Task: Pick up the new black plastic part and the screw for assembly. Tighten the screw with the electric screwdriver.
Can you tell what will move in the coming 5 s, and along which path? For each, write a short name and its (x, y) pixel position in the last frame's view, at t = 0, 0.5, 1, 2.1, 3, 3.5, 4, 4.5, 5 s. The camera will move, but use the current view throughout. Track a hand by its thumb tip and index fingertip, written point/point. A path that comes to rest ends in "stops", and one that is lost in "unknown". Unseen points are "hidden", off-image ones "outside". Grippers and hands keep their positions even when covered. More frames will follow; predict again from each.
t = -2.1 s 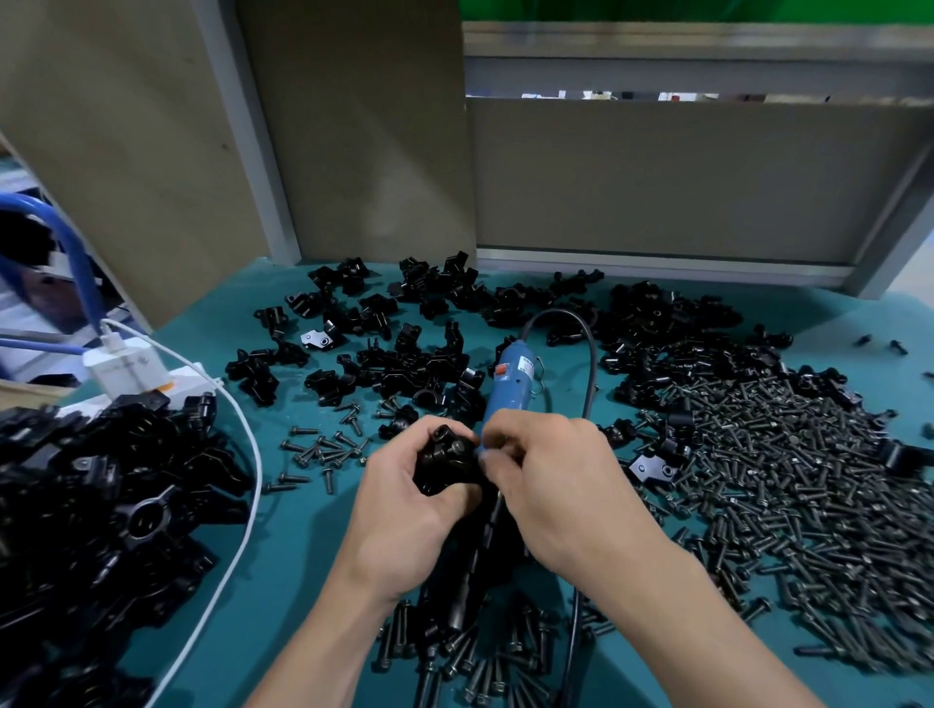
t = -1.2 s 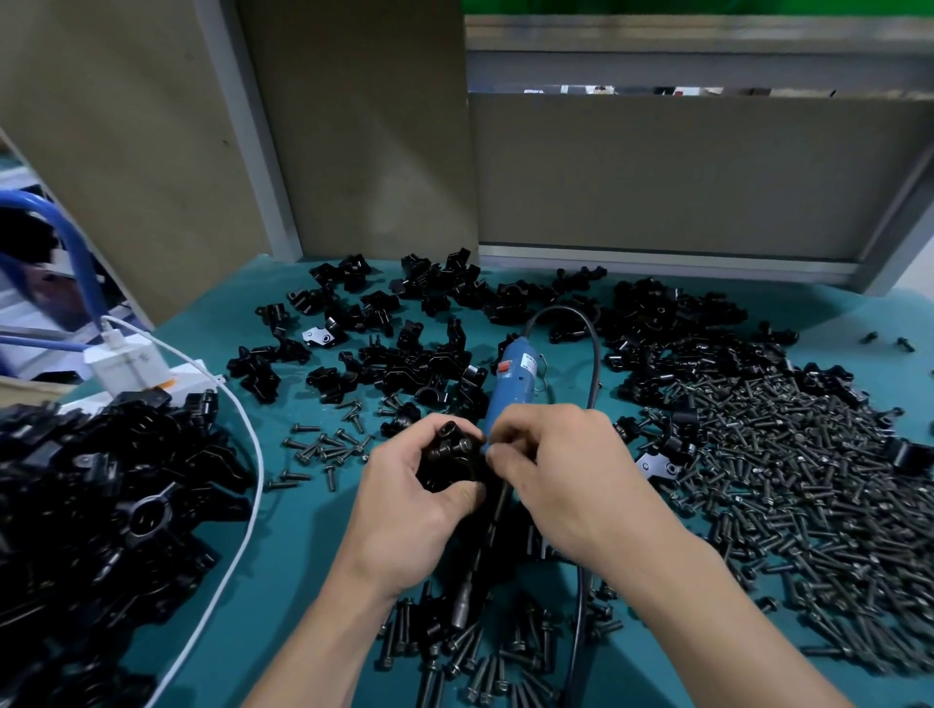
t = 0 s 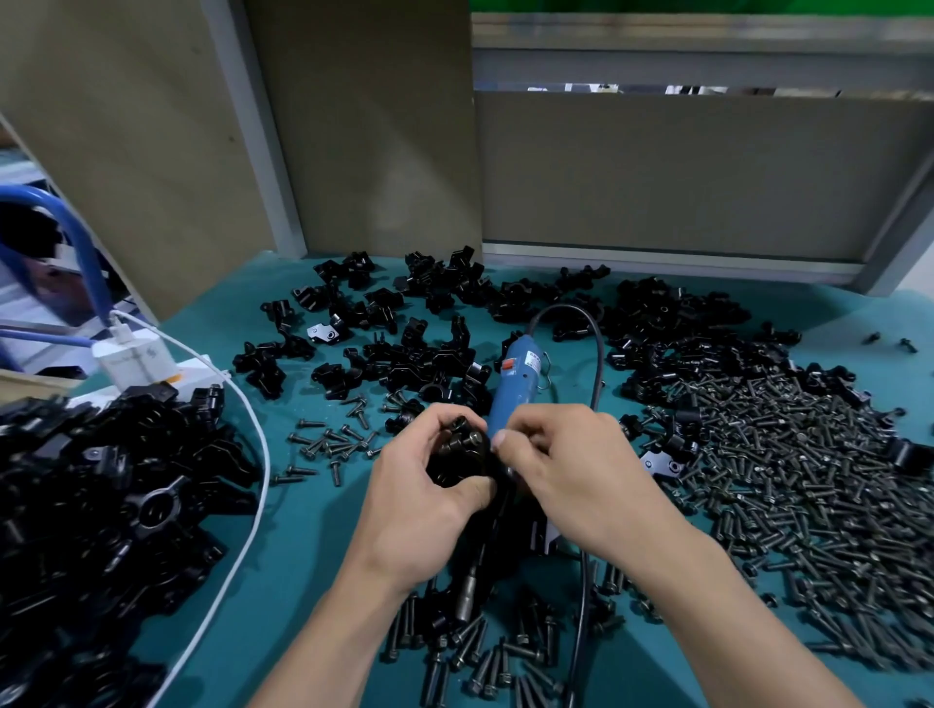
blue electric screwdriver: (506, 409) (506, 409) (506, 409) (506, 409) (537, 378) (601, 328) (612, 331) (602, 322) (601, 325)
black plastic clamp part: (458, 453) (460, 455) (455, 456) (430, 440) (423, 439) (435, 449) stops
left hand: (488, 490)/(488, 434) (491, 490)/(489, 443) (482, 490)/(484, 445) (463, 470)/(455, 452) (424, 430)/(429, 435) (449, 451)/(439, 459) (442, 449)/(438, 461) (455, 460)/(456, 464) (458, 460)/(461, 457)
right hand: (497, 437)/(513, 466) (506, 450)/(510, 469) (499, 451)/(499, 471) (518, 421)/(536, 451) (523, 374)/(505, 355) (566, 310)/(583, 303) (577, 308)/(598, 295) (559, 314)/(585, 300) (558, 318)/(582, 303)

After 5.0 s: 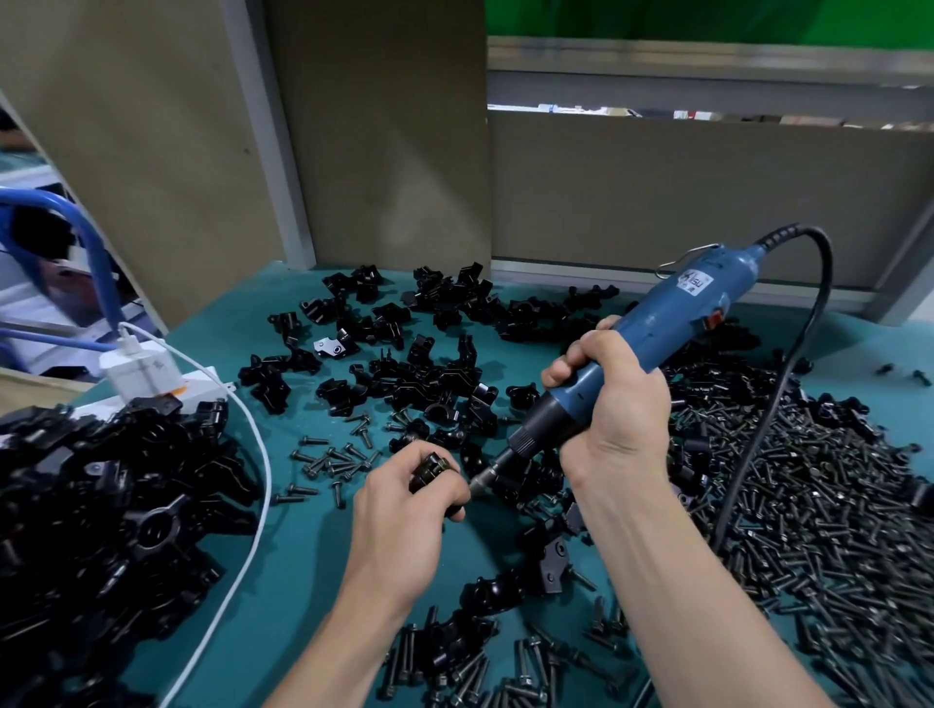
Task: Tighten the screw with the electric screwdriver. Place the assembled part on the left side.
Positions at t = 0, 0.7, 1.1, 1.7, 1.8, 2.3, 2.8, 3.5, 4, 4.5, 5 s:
blue electric screwdriver: (616, 362) (612, 346) (648, 363) (623, 364) (624, 361) (634, 375) (632, 371) (630, 361) (702, 375) (644, 472) (659, 460)
black plastic clamp part: (439, 482) (455, 499) (441, 476) (452, 487) (452, 487) (456, 491) (456, 492) (458, 494) (444, 498) (430, 456) (237, 431)
left hand: (463, 488)/(466, 484) (467, 493)/(464, 506) (472, 491)/(459, 488) (483, 503)/(471, 505) (484, 504)/(470, 508) (490, 509)/(476, 514) (489, 508)/(476, 512) (488, 512)/(472, 517) (462, 473)/(475, 485) (453, 457)/(454, 422) (251, 416)/(240, 374)
right hand: (569, 345)/(593, 330) (565, 335)/(577, 305) (614, 323)/(631, 314) (578, 335)/(602, 329) (577, 335)/(602, 328) (588, 350)/(613, 344) (580, 351)/(606, 340) (570, 349)/(595, 327) (669, 324)/(671, 317) (612, 449)/(641, 471) (239, 459)/(198, 440)

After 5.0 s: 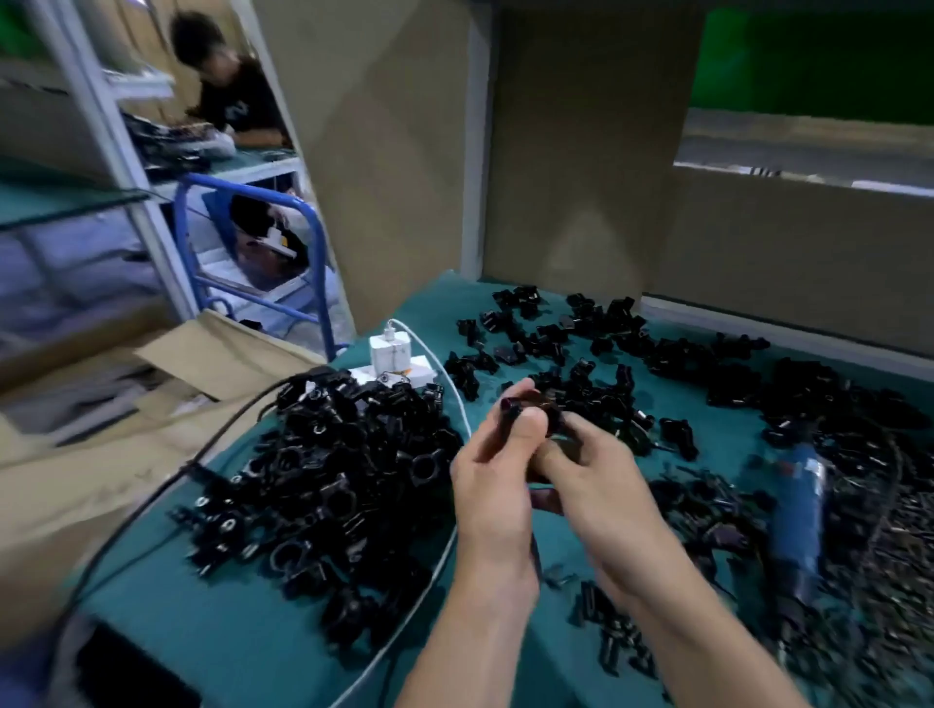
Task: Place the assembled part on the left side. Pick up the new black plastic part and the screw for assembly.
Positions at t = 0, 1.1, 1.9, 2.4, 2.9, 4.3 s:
black plastic clamp part: hidden hidden (619, 408) (688, 464) (687, 487) (712, 454)
left hand: (538, 413)/(534, 384) (570, 433)/(556, 386) (583, 415)/(568, 375) (672, 475)/(684, 431) (664, 479)/(698, 468) (677, 497)/(681, 487)
right hand: (526, 438)/(505, 422) (602, 417)/(598, 388) (667, 417)/(632, 410) (701, 471)/(696, 438) (711, 482)/(711, 487) (709, 458)/(705, 434)

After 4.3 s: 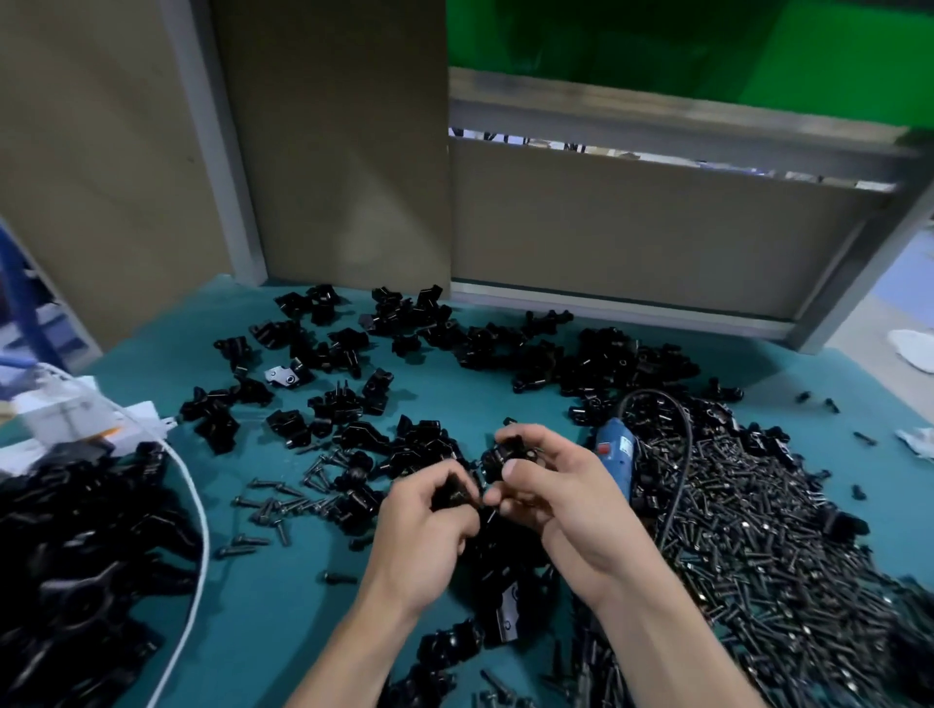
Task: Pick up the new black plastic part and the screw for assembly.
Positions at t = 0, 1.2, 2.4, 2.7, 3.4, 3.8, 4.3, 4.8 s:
black plastic clamp part: (504, 464) (465, 488) (440, 465) (443, 466) (475, 483) stops
left hand: (473, 528)/(476, 514) (454, 563)/(490, 469) (447, 452)/(458, 446) (449, 453)/(460, 448) (493, 484)/(499, 459) stops
right hand: (499, 471)/(492, 442) (476, 506)/(448, 467) (495, 651)/(490, 626) (494, 645)/(498, 624) (507, 491)/(517, 480) (507, 471)/(516, 471) (501, 493)/(512, 488) (517, 484)/(516, 489)

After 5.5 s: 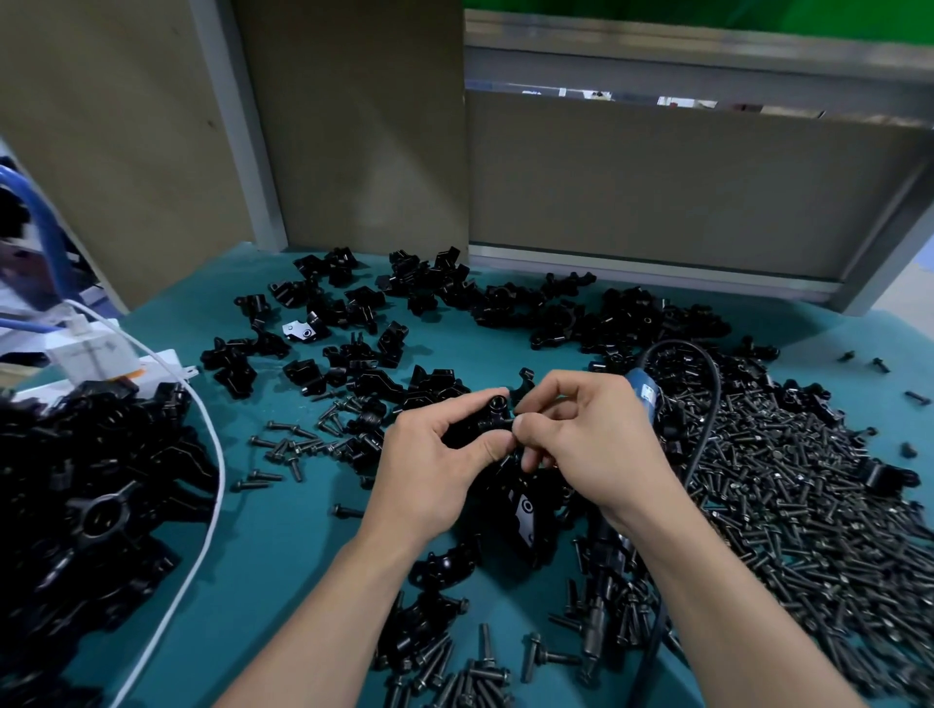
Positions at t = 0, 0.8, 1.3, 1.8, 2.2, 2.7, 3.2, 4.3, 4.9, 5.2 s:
black plastic clamp part: (485, 420) (497, 434) (491, 433) (487, 431) (493, 440) (489, 431) (488, 430) (472, 443) (476, 439) (479, 440)
left hand: (512, 431)/(511, 386) (506, 441)/(521, 405) (505, 442)/(523, 409) (496, 438)/(520, 413) (505, 451)/(527, 431) (499, 438)/(526, 402) (503, 438)/(521, 404) (476, 420)/(498, 421) (495, 440)/(503, 416) (500, 448)/(509, 425)
right hand: (520, 426)/(520, 426) (519, 437)/(526, 434) (519, 427)/(521, 437) (514, 419)/(515, 439) (515, 436)/(521, 442) (512, 400)/(537, 457) (515, 414)/(517, 439) (582, 499)/(573, 491) (538, 409)/(539, 406) (524, 428)/(527, 430)

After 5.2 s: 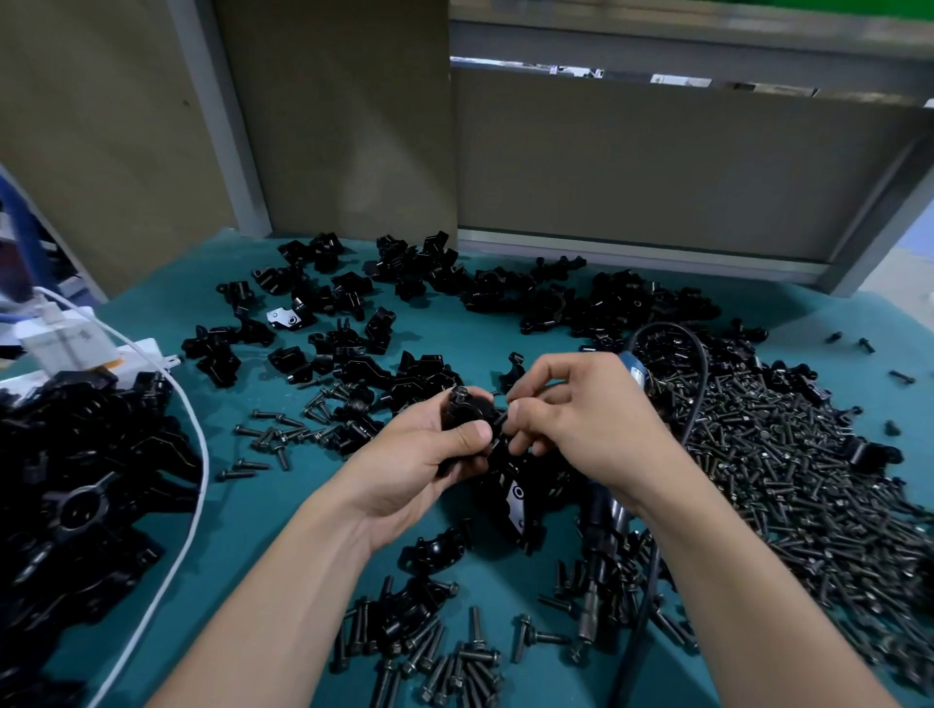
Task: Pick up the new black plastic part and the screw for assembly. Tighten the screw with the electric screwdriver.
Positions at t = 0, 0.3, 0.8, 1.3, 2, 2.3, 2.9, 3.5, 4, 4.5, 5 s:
blue electric screwdriver: (614, 453) (614, 453) (614, 453) (614, 453) (614, 453) (614, 453) (605, 446) (661, 389) (659, 338) (665, 340) (658, 332)
left hand: (489, 433)/(498, 410) (486, 435)/(497, 412) (497, 451)/(511, 433) (495, 455)/(490, 414) (490, 461)/(484, 417) (496, 456)/(500, 422) (491, 430)/(495, 417) (485, 431)/(493, 420) (488, 444)/(487, 436) (487, 455)/(490, 451) (493, 461)/(497, 448)
right hand: (513, 412)/(516, 414) (517, 413)/(520, 410) (500, 399)/(519, 440) (510, 414)/(520, 443) (503, 417)/(516, 442) (510, 411)/(527, 448) (591, 406)/(654, 434) (630, 350)/(626, 347) (634, 306)/(653, 313) (635, 309)/(656, 312) (623, 306)/(643, 311)

